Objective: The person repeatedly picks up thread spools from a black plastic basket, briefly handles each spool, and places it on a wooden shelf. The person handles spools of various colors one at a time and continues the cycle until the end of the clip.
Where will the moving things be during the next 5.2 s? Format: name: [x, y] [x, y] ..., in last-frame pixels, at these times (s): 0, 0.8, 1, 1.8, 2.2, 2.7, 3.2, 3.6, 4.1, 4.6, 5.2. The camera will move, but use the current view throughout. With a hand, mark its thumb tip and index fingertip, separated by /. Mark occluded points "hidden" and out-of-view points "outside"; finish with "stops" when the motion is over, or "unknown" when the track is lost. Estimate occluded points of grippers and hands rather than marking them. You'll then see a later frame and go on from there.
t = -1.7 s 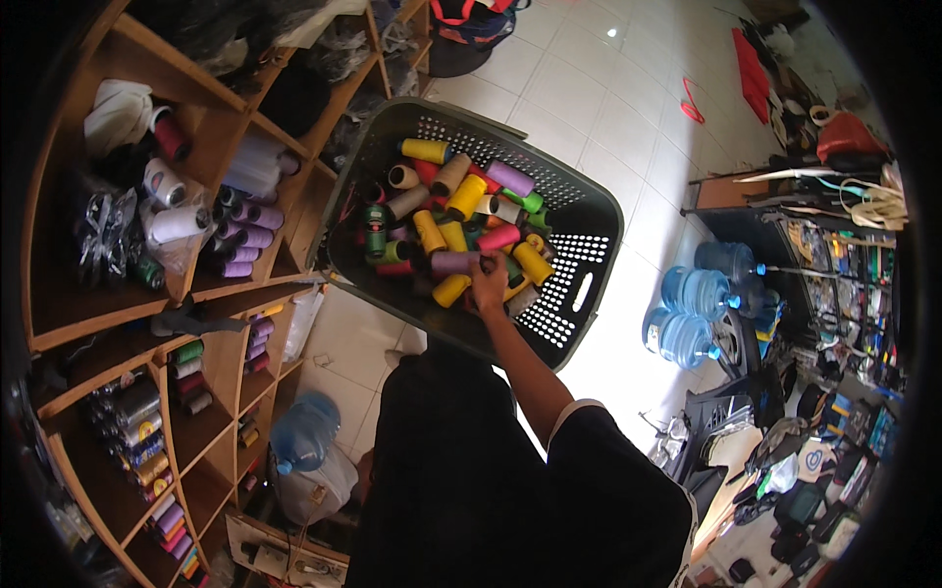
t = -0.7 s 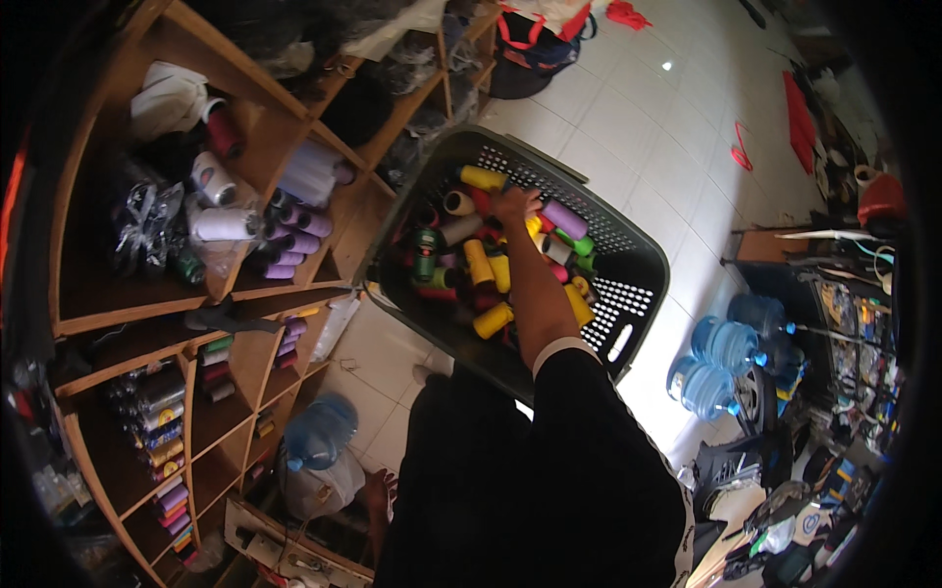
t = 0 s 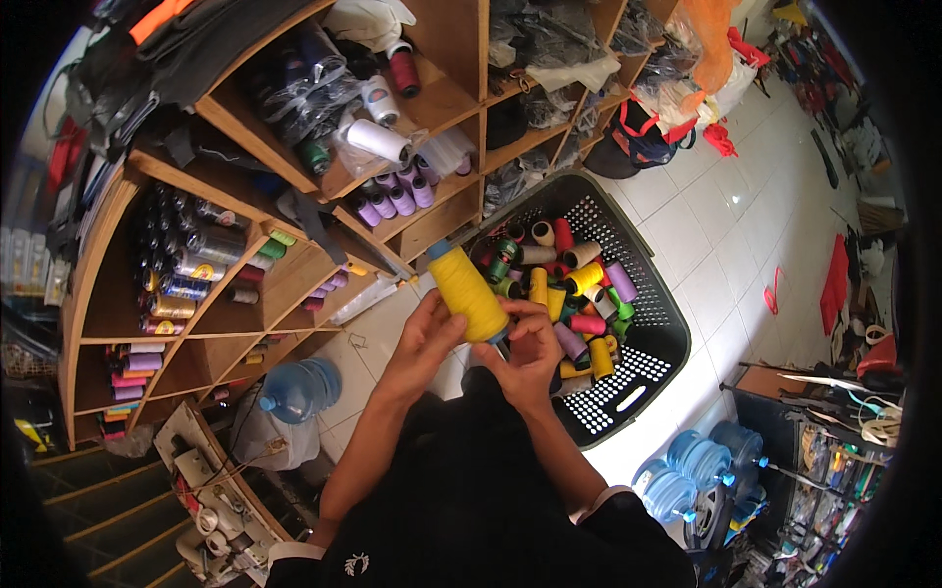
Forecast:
yellow thread spool with blue core: [468, 293] [400, 333] [390, 331] [395, 308] [380, 326] [362, 325] [352, 330] [361, 313] [374, 305] [383, 315] [370, 315]
left hand: [455, 316]/[462, 286] [359, 375]/[382, 316] [347, 369]/[381, 318] [346, 333]/[398, 296] [321, 348]/[383, 299] [310, 350]/[363, 302] [302, 352]/[364, 308] [312, 347]/[347, 301] [375, 343]/[334, 303] [406, 360]/[367, 305] [378, 360]/[347, 311]
right hand: [483, 341]/[513, 332] [389, 328]/[378, 298] [396, 323]/[402, 312] [486, 299]/[481, 302] [420, 303]/[420, 306] [402, 341]/[400, 331] [412, 322]/[418, 327] [401, 334]/[407, 336] [399, 364]/[403, 357] [412, 339]/[421, 337] [415, 352]/[413, 338]

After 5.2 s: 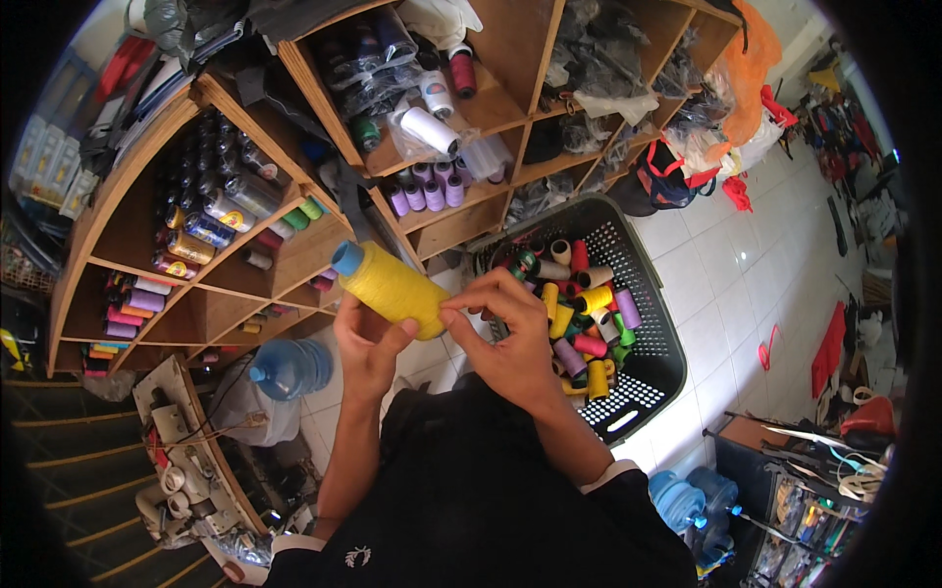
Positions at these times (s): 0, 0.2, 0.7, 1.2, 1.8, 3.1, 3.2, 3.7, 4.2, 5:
yellow thread spool with blue core: [395, 291] [400, 289] [421, 294] [408, 301] [312, 336] [310, 232] [315, 222] [321, 214] stops
left hand: [412, 321]/[387, 272] [417, 322]/[387, 271] [406, 313]/[402, 283] [412, 326]/[401, 296] [349, 359]/[332, 330] [325, 235]/[316, 224] [331, 224]/[323, 212] [338, 215]/[330, 205] [338, 216]/[328, 207] [329, 237]/[323, 233]
right hand: [451, 319]/[453, 304] [461, 310]/[467, 310] [595, 331]/[593, 329] [506, 324]/[509, 308] [356, 347]/[358, 341] [328, 249]/[333, 222] [329, 236]/[336, 211] [326, 228]/[334, 204] [323, 230]/[335, 206] [327, 239]/[346, 223]

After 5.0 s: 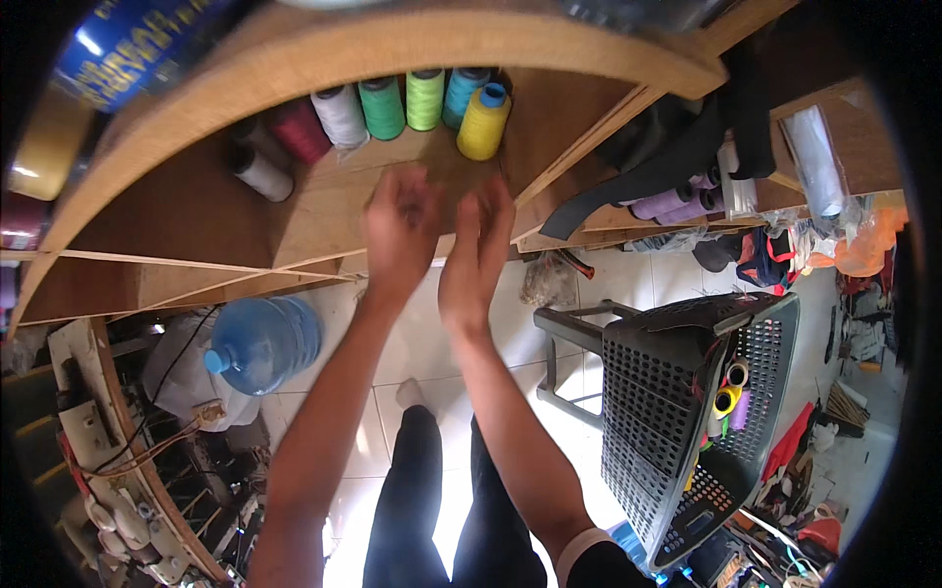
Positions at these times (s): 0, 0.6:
left hand: [443, 173]/[430, 161] [349, 526]/[341, 525]
right hand: [464, 183]/[501, 163] [511, 495]/[515, 484]

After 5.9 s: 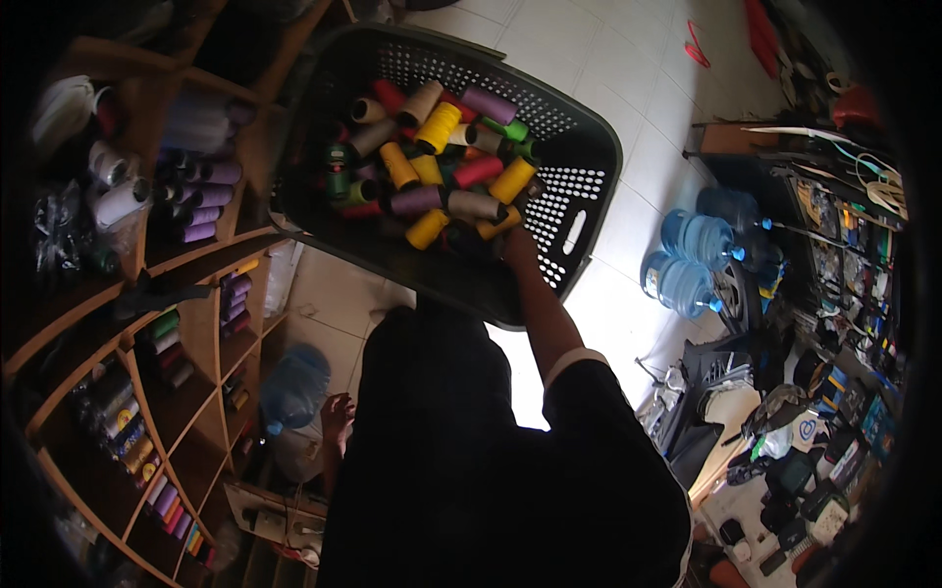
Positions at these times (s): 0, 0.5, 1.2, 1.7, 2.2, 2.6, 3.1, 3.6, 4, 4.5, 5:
gray thread spool with black core: hidden [480, 191] [250, 356] [230, 366] [230, 364] [217, 345] [197, 353] [245, 373] [213, 386] [206, 385] [195, 423]
left hand: [345, 392]/[347, 389] [336, 302]/[339, 288] [300, 402]/[248, 322] [281, 402]/[225, 361] [280, 403]/[220, 360] [263, 373]/[215, 345] [227, 383]/[199, 351] [250, 454]/[215, 392] [252, 385]/[218, 383] [207, 437]/[204, 401] [191, 452]/[204, 406]
right hand: [501, 238]/[509, 234] [516, 216]/[533, 195] [296, 381]/[274, 348] [278, 370]/[278, 358] [262, 352]/[265, 353] [275, 317]/[268, 328] [336, 215]/[326, 190] [273, 292]/[268, 284] [199, 373]/[199, 364] [228, 378]/[225, 356] [213, 402]/[208, 387]

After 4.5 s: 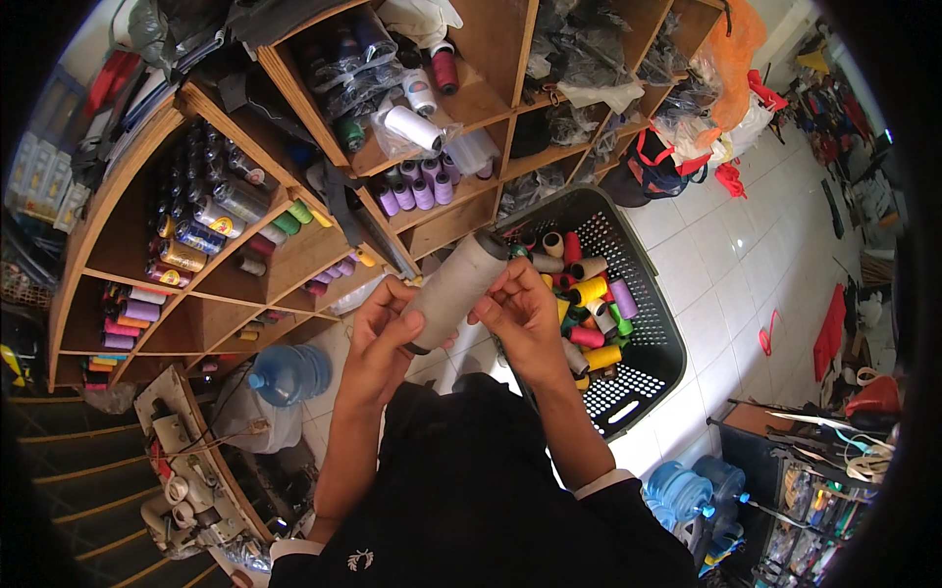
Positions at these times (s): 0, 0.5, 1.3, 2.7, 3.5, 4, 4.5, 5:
gray thread spool with black core: [455, 291] [369, 299] [287, 319] [383, 286] [384, 276] [349, 300] [348, 329] [315, 316]
left hand: [414, 316]/[421, 298] [338, 312]/[400, 300] [269, 337]/[319, 291] [367, 308]/[383, 269] [375, 301]/[373, 262] [356, 318]/[345, 294] [363, 348]/[347, 330] [330, 332]/[319, 320]
right hand: [477, 304]/[488, 292] [408, 305]/[418, 294] [351, 344]/[347, 311] [503, 316]/[517, 296] [572, 291]/[566, 300] [602, 306]/[611, 306] [373, 354]/[368, 322] [332, 330]/[332, 309]

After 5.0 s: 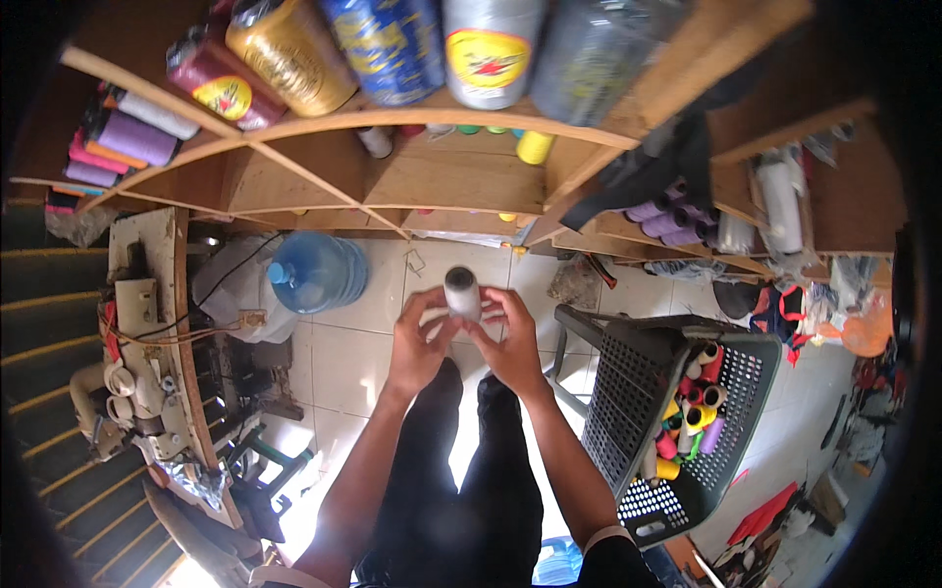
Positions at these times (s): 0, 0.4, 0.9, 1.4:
gray thread spool with black core: [462, 294] [397, 181] [373, 154] [370, 152]
left hand: [460, 319]/[453, 291] [396, 212]/[387, 191] [385, 180]/[374, 168] [393, 184]/[382, 171]
right hand: [468, 321]/[483, 290] [407, 205]/[414, 178] [386, 173]/[392, 149] [394, 199]/[392, 181]

